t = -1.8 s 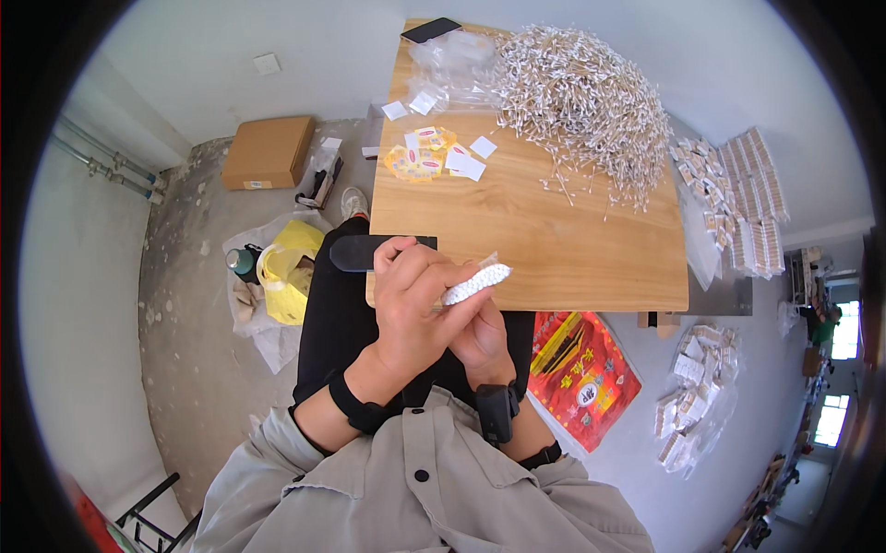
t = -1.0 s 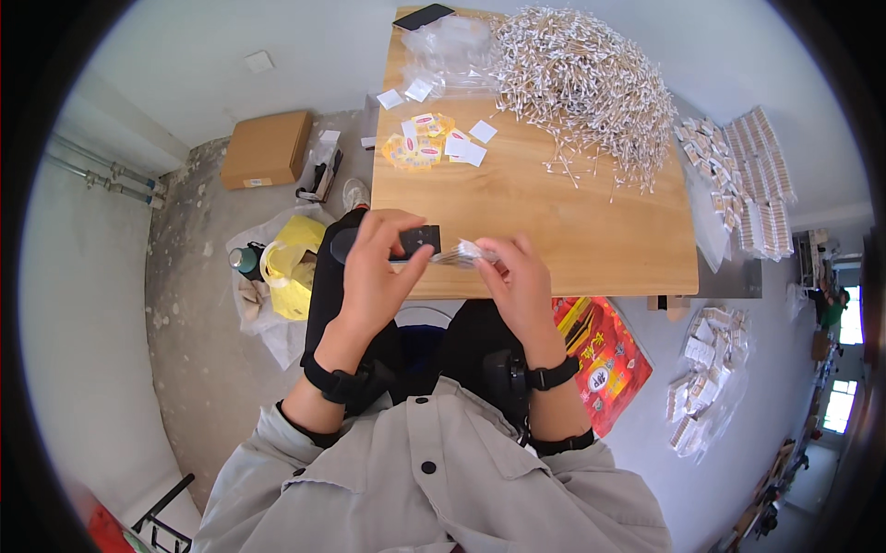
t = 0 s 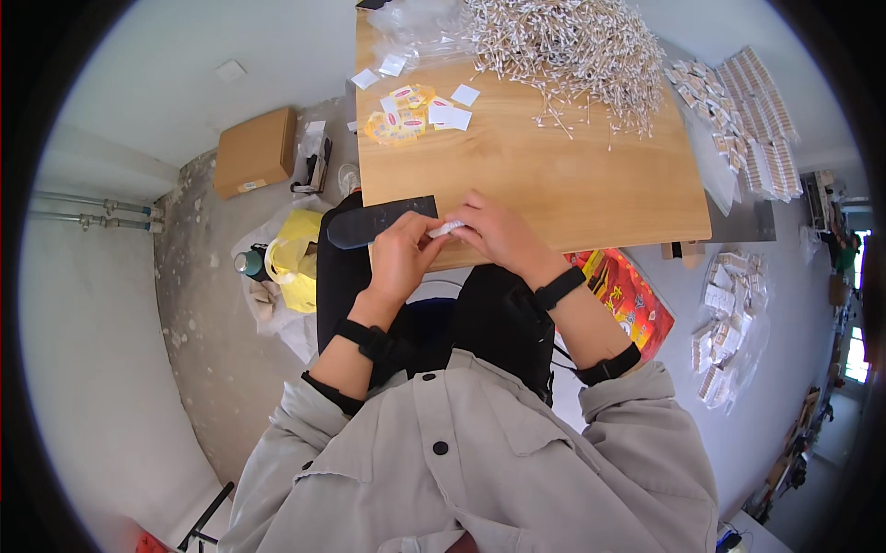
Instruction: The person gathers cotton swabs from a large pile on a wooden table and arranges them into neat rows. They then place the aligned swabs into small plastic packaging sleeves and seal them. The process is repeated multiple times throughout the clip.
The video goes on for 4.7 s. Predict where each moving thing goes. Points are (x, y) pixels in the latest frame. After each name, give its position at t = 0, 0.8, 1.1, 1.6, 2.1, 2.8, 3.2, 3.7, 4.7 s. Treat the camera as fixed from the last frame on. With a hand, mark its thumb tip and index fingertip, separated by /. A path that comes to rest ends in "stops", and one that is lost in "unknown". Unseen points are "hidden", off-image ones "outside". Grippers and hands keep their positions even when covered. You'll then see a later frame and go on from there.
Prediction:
filled clear packet of cotton swabs: (446, 229) (474, 234) (485, 261) (613, 203) hidden hidden hidden hidden hidden
clear plastic sleeve: hidden hidden hidden hidden hidden hidden hidden (405, 113) (373, 212)
left hand: (442, 240)/(439, 225) (483, 256)/(458, 223) (504, 260)/(489, 236) (397, 233)/(394, 220) (368, 229)/(371, 226) (348, 232)/(353, 231) (334, 233)/(338, 230) (337, 230)/(341, 227) (359, 211)/(357, 215)
right hand: (456, 235)/(453, 225) (503, 228)/(474, 209) (492, 248)/(461, 233) (620, 223)/(614, 213) (555, 199)/(548, 199) (430, 119)/(438, 92) (390, 121)/(397, 103) (400, 121)/(399, 106) (399, 222)/(398, 219)

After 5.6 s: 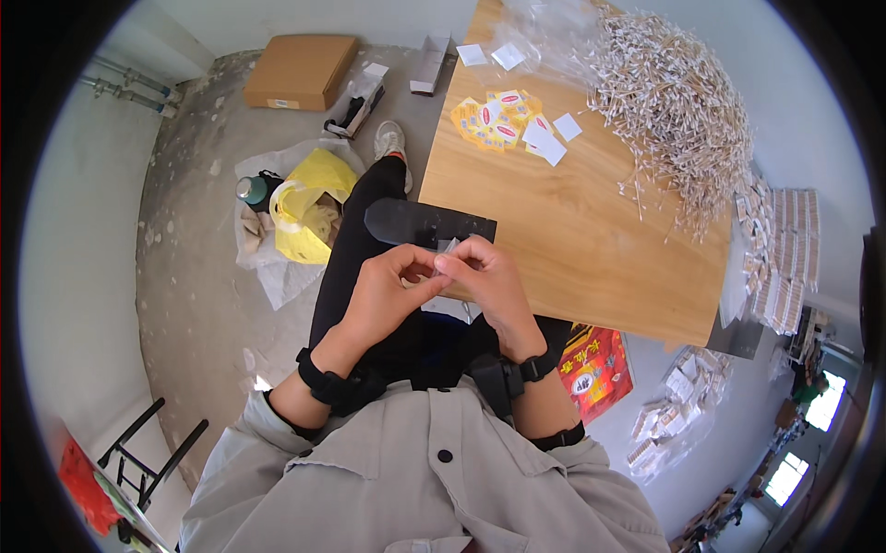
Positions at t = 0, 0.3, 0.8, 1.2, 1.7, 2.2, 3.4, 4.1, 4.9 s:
clear plastic sleeve: (446, 257) (435, 250) (429, 264) (411, 266) (342, 232) (382, 218) (407, 222) stops
row of cotton swabs: hidden hidden hidden hidden hidden hidden (575, 206) (564, 233) (563, 228)
left hand: (443, 281)/(439, 265) (424, 264)/(419, 264) (430, 294)/(438, 218) (419, 295)/(425, 231) (352, 253)/(351, 199) (375, 243)/(397, 187) (570, 253)/(586, 201) (549, 279)/(569, 234) (563, 273)/(575, 222)
right hand: (438, 261)/(443, 266) (443, 259)/(450, 262) (435, 254)/(433, 259) (418, 264)/(416, 260) (448, 241)/(442, 239) (474, 239)/(468, 235) (586, 212)/(591, 197) (612, 195)/(613, 185) (566, 171)/(579, 160)

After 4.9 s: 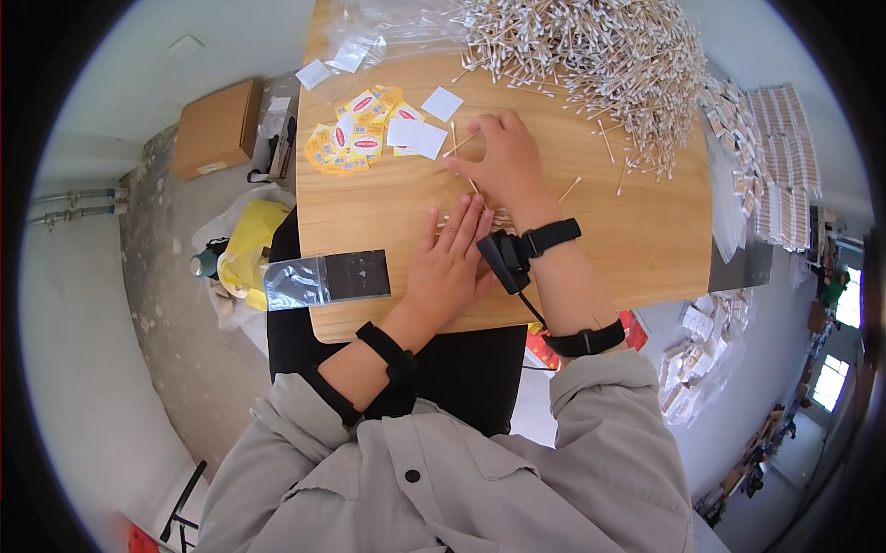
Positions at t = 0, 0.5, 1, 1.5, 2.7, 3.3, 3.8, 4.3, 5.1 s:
row of cotton swabs: (475, 221) (491, 231) (477, 235) (481, 237) (465, 241) stops
left hand: (492, 271)/(486, 210) (490, 273)/(493, 221) (477, 280)/(458, 211) (490, 283)/(471, 208) unknown
right hand: (464, 152)/(476, 132) (495, 183)/(491, 179) (556, 193)/(568, 179) (515, 197)/(504, 188) (485, 240)/(492, 232) (500, 252)/(504, 245) (492, 260)/(500, 252) stops

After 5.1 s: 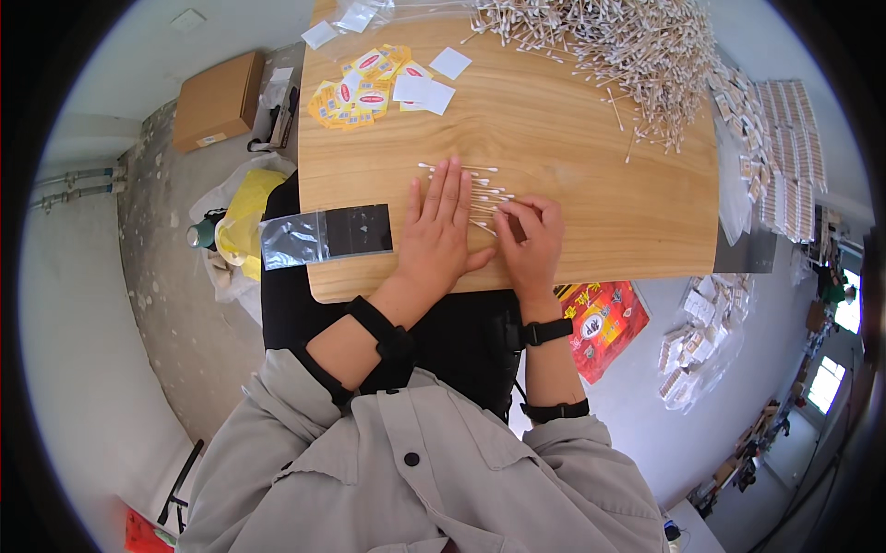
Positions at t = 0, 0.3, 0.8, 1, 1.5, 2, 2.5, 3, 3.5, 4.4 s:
left hand: (492, 250)/(463, 172) (492, 251)/(465, 173) (491, 252)/(467, 173) (487, 254)/(470, 177) (480, 261)/(463, 179) (482, 238)/(468, 169) (483, 252)/(457, 176) (449, 232)/(429, 172) (442, 244)/(417, 178) (438, 288)/(433, 233)
right hand: (500, 215)/(505, 207) (500, 214)/(502, 203) (521, 193)/(523, 184) (529, 191)/(530, 172) (494, 200)/(500, 191) (540, 191)/(541, 179) (514, 193)/(507, 169) (490, 229)/(493, 217) (491, 235)/(495, 227) (493, 236)/(495, 228)

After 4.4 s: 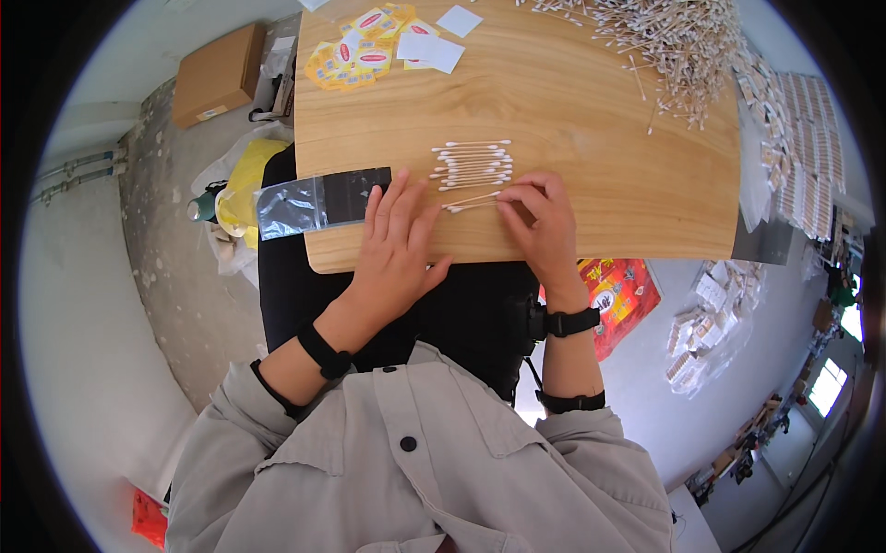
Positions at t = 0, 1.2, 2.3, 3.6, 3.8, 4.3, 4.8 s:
row of cotton swabs: (473, 165) (473, 168) (479, 165) (460, 165) (461, 165) (459, 170) (370, 192)
left hand: (444, 258)/(439, 199) (489, 232)/(451, 145) (492, 216)/(471, 132) (476, 217)/(431, 132) (482, 226)/(448, 141) (481, 226)/(446, 142) (396, 227)/(358, 163)
right hand: (505, 203)/(507, 195) (535, 145)/(524, 117) (514, 188)/(518, 181) (513, 144)/(518, 125) (498, 132)/(504, 121) (509, 122)/(508, 111) (399, 155)/(392, 138)

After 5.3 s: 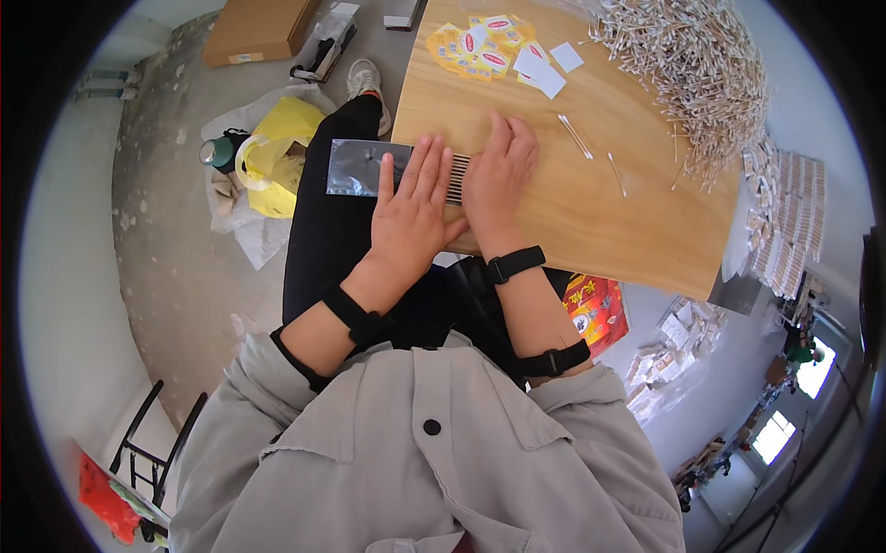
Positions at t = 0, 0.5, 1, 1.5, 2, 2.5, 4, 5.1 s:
clear plastic sleeve: (360, 169) (364, 162) (350, 166) (351, 165) (352, 166) (357, 167) (380, 167) (384, 174)
row of cotton swabs: (450, 178) (444, 175) (437, 175) (432, 175) (428, 173) stops
left hand: (464, 224)/(444, 151) (416, 186)/(399, 150) (405, 168)/(392, 161) (401, 168)/(385, 168) (405, 166)/(389, 169) (406, 165)/(395, 167) (383, 151)/(382, 152) (345, 143)/(361, 145)
right hand: (487, 149)/(495, 114) (484, 140)/(488, 116) (477, 140)/(483, 114) (465, 140)/(475, 112) (459, 139)/(463, 111) (456, 142)/(457, 114) (463, 153)/(487, 132) (531, 82)/(544, 64)

